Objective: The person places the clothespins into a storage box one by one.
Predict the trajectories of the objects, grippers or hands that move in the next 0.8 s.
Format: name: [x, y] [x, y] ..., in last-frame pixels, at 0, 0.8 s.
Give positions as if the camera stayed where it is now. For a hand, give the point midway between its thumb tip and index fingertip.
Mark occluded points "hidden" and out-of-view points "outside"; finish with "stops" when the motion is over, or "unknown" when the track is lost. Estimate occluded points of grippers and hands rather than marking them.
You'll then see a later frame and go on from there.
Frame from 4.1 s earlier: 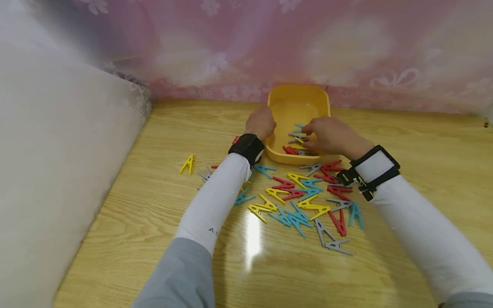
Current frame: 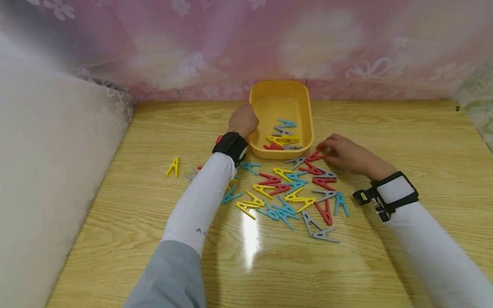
red clothespin: [315, 157] [295, 126]
right hand: [324, 155] [304, 130]

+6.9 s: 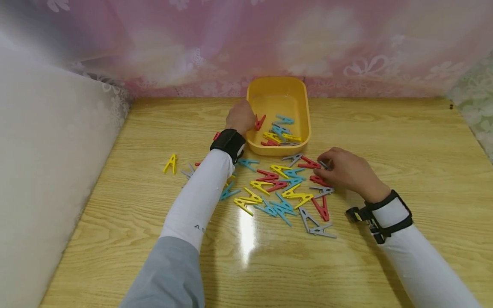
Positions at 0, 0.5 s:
gray clothespin: [324, 165] [330, 134]
right hand: [321, 167] [325, 135]

